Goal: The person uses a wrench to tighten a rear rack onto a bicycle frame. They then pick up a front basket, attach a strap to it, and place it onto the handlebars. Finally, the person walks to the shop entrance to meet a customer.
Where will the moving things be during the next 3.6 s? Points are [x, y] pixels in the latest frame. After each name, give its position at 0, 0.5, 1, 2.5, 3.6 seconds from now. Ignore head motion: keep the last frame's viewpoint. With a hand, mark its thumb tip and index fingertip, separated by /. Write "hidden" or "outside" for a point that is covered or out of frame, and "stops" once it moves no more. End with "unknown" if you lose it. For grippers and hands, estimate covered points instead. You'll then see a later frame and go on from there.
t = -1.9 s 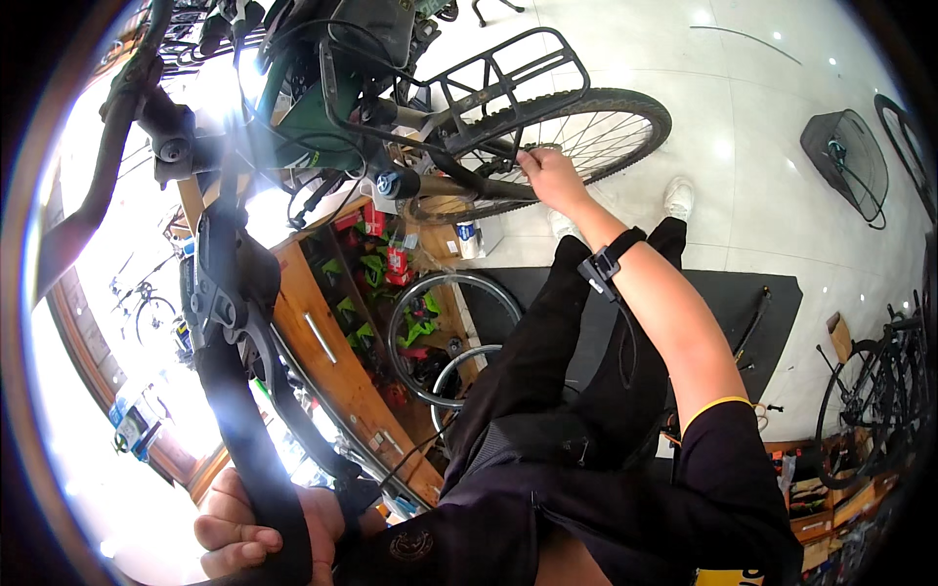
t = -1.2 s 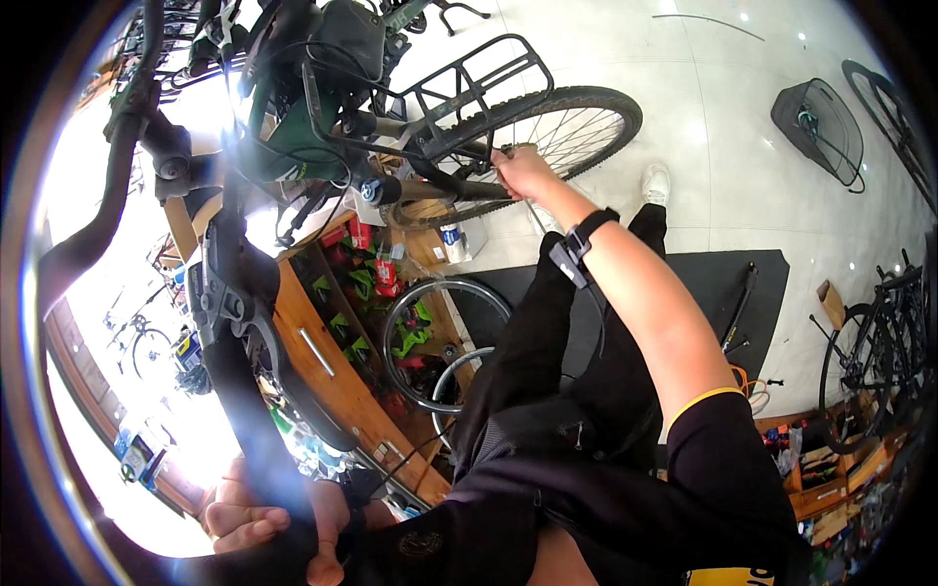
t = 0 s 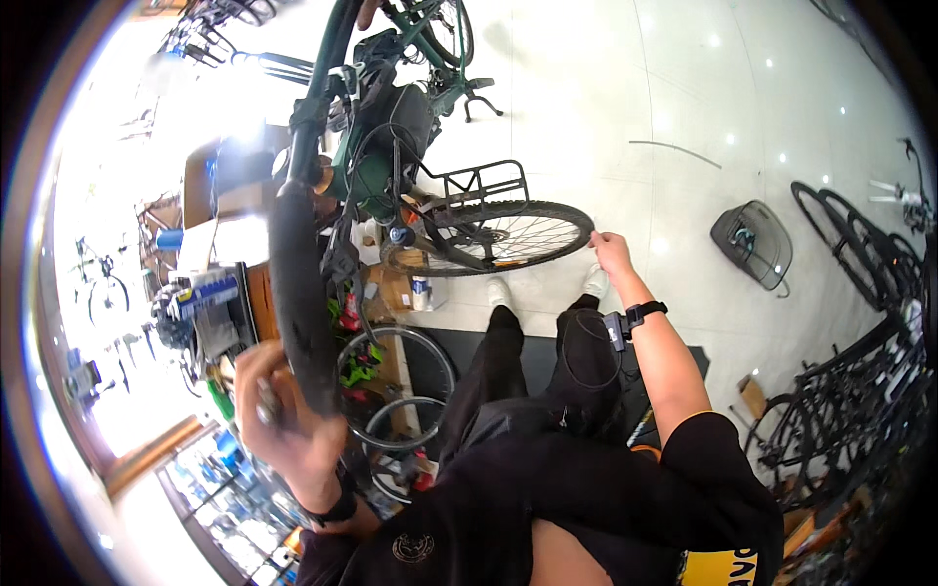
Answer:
green bicycle with racks: [399, 129] [368, 157] [342, 119] [401, 146] [401, 141]
small silver wrench: [268, 398] [308, 242] [277, 257] hidden hidden
long silver hex key: hidden hidden [630, 139] [464, 158] hidden
left hand: [346, 407]/[280, 349] [332, 294]/[291, 272] [314, 307]/[273, 290] [277, 561]/[252, 543] [277, 544]/[255, 490]
right hand: [590, 234]/[588, 248] [689, 245]/[683, 255] [646, 147]/[650, 151] [478, 181]/[480, 180] [474, 182]/[477, 183]

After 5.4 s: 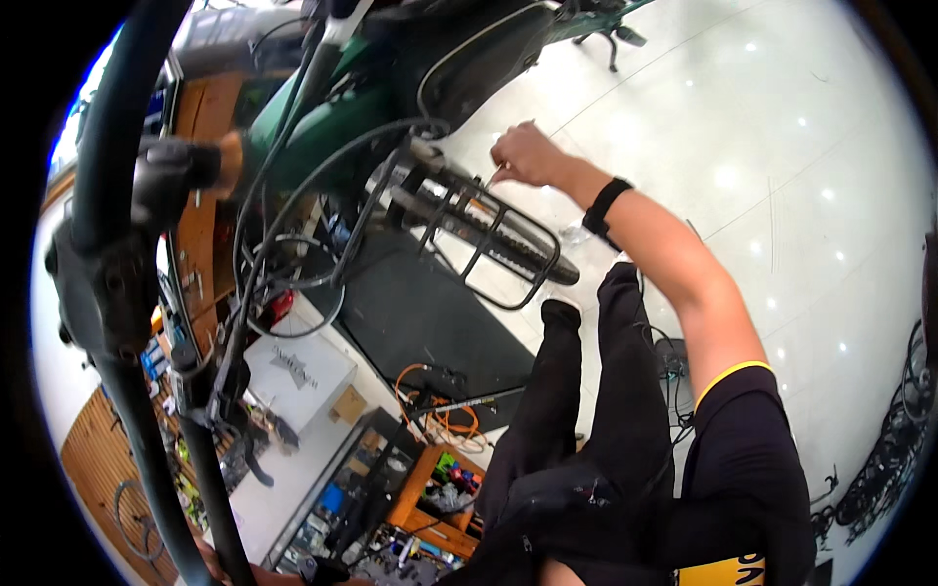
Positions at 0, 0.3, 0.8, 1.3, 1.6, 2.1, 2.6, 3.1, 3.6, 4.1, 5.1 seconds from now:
green bicycle with racks: [462, 66] [461, 64] [460, 66] [462, 60] [457, 62] [474, 42] [504, 10] [507, 3] [526, 28] stops
small silver wrench: hidden hidden hidden hidden hidden hidden [203, 571] outside [537, 551] [660, 473] [722, 234]
long silver hex key: hidden hidden hidden [522, 148] [520, 153] hidden hidden hidden hidden [824, 467] hidden
left hand: outside/[193, 573] outside/[192, 571] outside/[191, 554] [223, 582]/[187, 539] outside/[184, 542] [222, 560]/[197, 520] outside/[191, 531] outside/[201, 563] [519, 557]/[498, 537] [638, 494]/[619, 471] [725, 251]/[707, 272]
right hand: [496, 181]/[507, 165] [493, 192]/[507, 169] [494, 193]/[507, 178] [481, 197]/[485, 193] [492, 212]/[497, 207] [698, 307]/[697, 318] [713, 470]/[704, 468] [678, 519]/[671, 516] [751, 470]/[743, 471] [814, 473]/[816, 461] unknown

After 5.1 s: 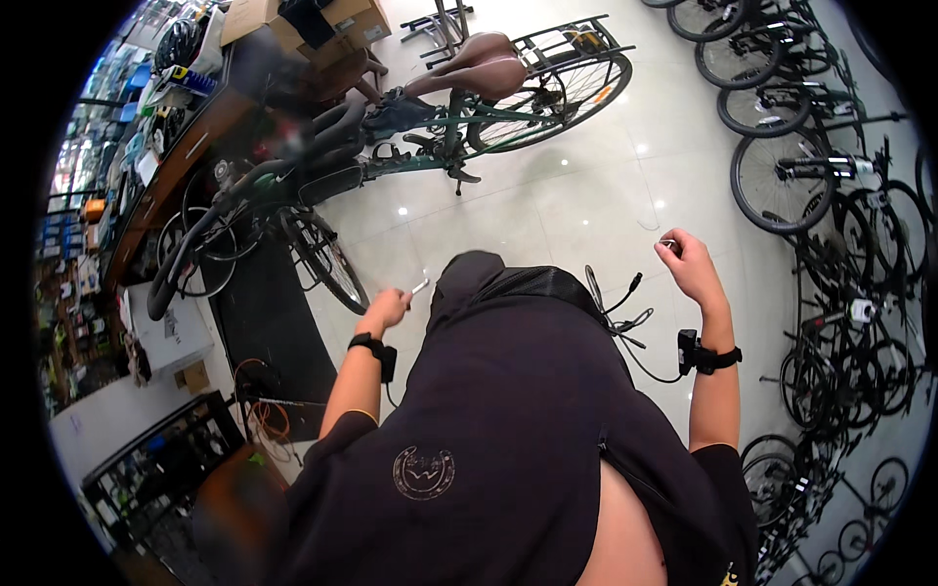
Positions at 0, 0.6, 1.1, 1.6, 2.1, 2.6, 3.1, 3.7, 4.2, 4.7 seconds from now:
small silver wrench: [416, 289] [483, 265] [516, 253] [561, 305] [598, 351] [628, 389] [575, 402] [484, 425] [329, 453] [181, 352]
long silver hex key: [668, 245] [725, 160] [667, 71] [658, 79] [651, 83] [663, 72] hidden hidden hidden hidden
left hand: [412, 296]/[405, 307] [480, 271]/[475, 280] [524, 254]/[525, 267] [675, 319]/[677, 327] [675, 342]/[678, 349] [634, 389]/[641, 393] [580, 407]/[587, 408] [485, 427]/[495, 424] [334, 460]/[337, 459] [182, 363]/[181, 358]
right hand: [659, 247]/[666, 247] [720, 160]/[727, 166] [665, 75]/[666, 74] [620, 62]/[618, 67] [614, 57]/[619, 62] [657, 74]/[660, 74] [542, 149]/[549, 148] [418, 258]/[429, 248] [305, 302]/[320, 299] [230, 273]/[242, 272]

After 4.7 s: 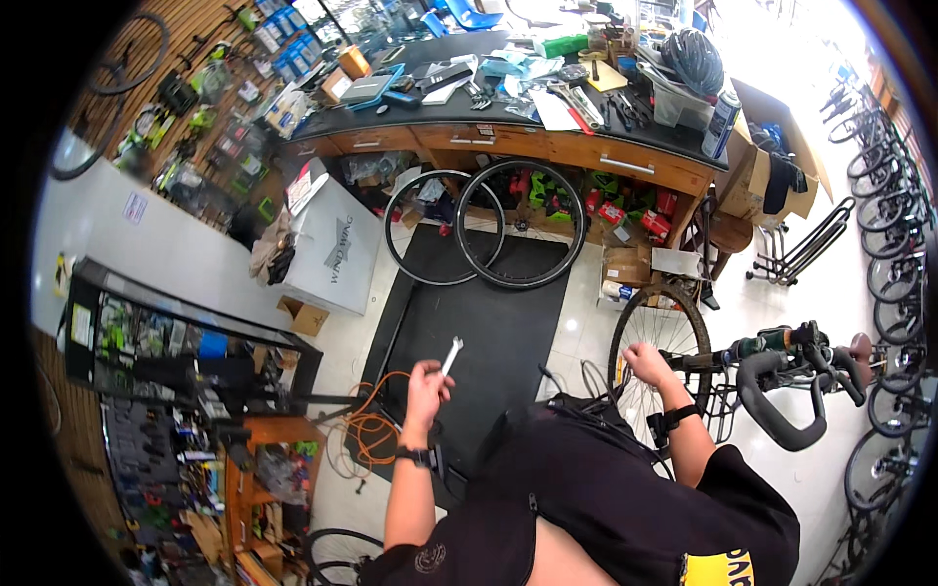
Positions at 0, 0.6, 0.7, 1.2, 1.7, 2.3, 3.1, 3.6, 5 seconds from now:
small silver wrench: [450, 359] [449, 107] [461, 108] [467, 93] hidden hidden hidden hidden hidden
long silver hex key: hidden hidden hidden hidden hidden [496, 557] [614, 529] [545, 510] outside
left hand: [440, 374]/[440, 365] [451, 114]/[453, 111] [464, 114]/[467, 114] [471, 109]/[473, 101] [483, 225]/[489, 224] [540, 360]/[544, 357] [523, 238]/[526, 235] [619, 121]/[614, 121] [710, 476]/[709, 470]
right hand: [625, 351]/[630, 359] [615, 417]/[609, 429] [574, 455]/[564, 464] [412, 477]/[401, 471] [456, 499]/[443, 493] [521, 557]/[509, 554] [618, 528]/[607, 535] [548, 522]/[526, 518] outside

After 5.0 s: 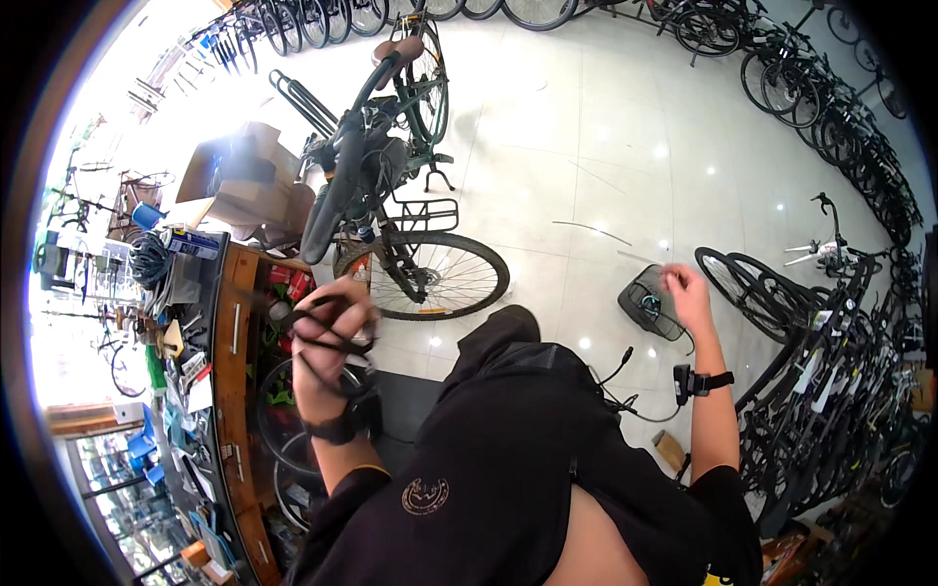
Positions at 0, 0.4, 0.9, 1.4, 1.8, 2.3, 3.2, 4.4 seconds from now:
long silver hex key: [643, 261] [713, 119] [661, 36] outside outside outside hidden hidden
black scissors: [330, 325] [569, 142] [545, 32] outside outside [432, 10] [431, 31] [436, 28]
left hand: [363, 306]/[363, 304] [568, 146]/[569, 150] [537, 45]/[537, 50] [492, 1]/[490, 6] outside [424, 7]/[420, 12] [398, 38]/[397, 51] [404, 35]/[398, 48]
right hand: [669, 278]/[665, 274] [738, 142]/[734, 133] [689, 21]/[684, 24] outside outside [431, 11]/[440, 13] [427, 32]/[439, 32] [439, 25]/[447, 27]

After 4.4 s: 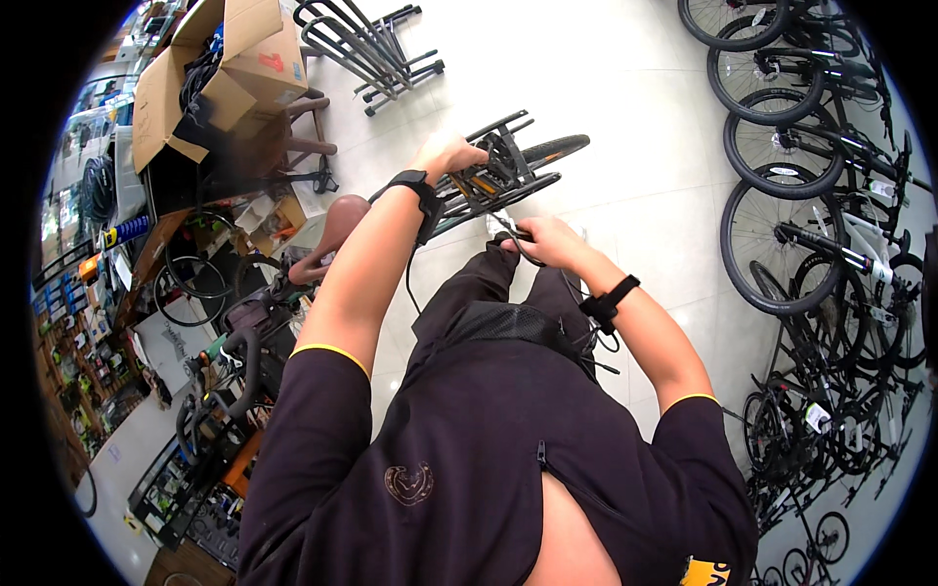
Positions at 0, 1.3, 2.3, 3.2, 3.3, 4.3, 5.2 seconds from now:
black scissors: [510, 229] [515, 203] [350, 426] [246, 413] [237, 407] [168, 325] [169, 360]
pair of black pedals: [485, 167] [355, 336] [381, 513] [281, 488] [270, 482] [132, 354] [117, 288]
left hand: [483, 159]/[456, 158] [361, 347]/[354, 351] [393, 518]/[385, 513] [289, 492]/[285, 485] [277, 486]/[274, 479] [135, 354]/[136, 353] [117, 287]/[120, 288]
right hand: [505, 246]/[526, 242] [504, 216]/[522, 210] [359, 429]/[353, 415] [251, 418]/[251, 409] [243, 413]/[243, 404] [169, 328]/[172, 328] [170, 359]/[172, 365]

